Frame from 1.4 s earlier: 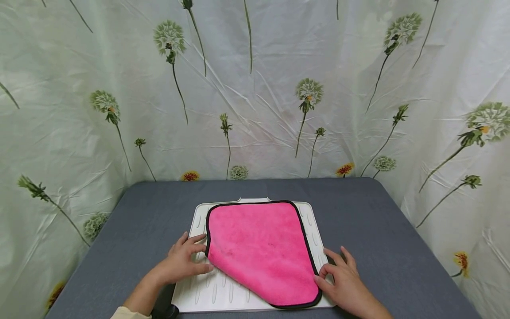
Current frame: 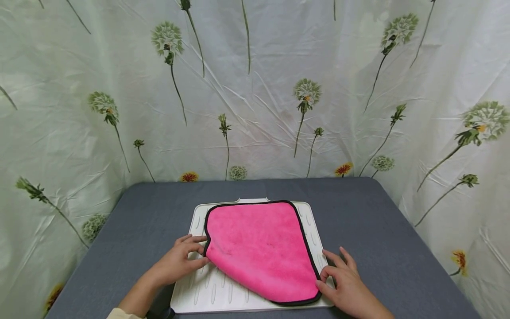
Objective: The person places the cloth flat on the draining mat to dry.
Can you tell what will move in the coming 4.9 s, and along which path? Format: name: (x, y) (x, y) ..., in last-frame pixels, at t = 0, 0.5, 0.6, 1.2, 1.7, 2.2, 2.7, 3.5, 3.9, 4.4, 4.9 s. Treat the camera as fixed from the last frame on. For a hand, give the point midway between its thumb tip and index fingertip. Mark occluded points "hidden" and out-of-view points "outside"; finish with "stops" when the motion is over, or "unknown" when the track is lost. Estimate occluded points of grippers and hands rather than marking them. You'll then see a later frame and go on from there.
left hand: (202, 263) (197, 265) (197, 267) (203, 284) (197, 279) (193, 283) (190, 292) (189, 293) (188, 297) (188, 301) (188, 302)
right hand: (318, 288) (318, 289) (318, 291) (315, 299) (315, 298) (316, 300) stops

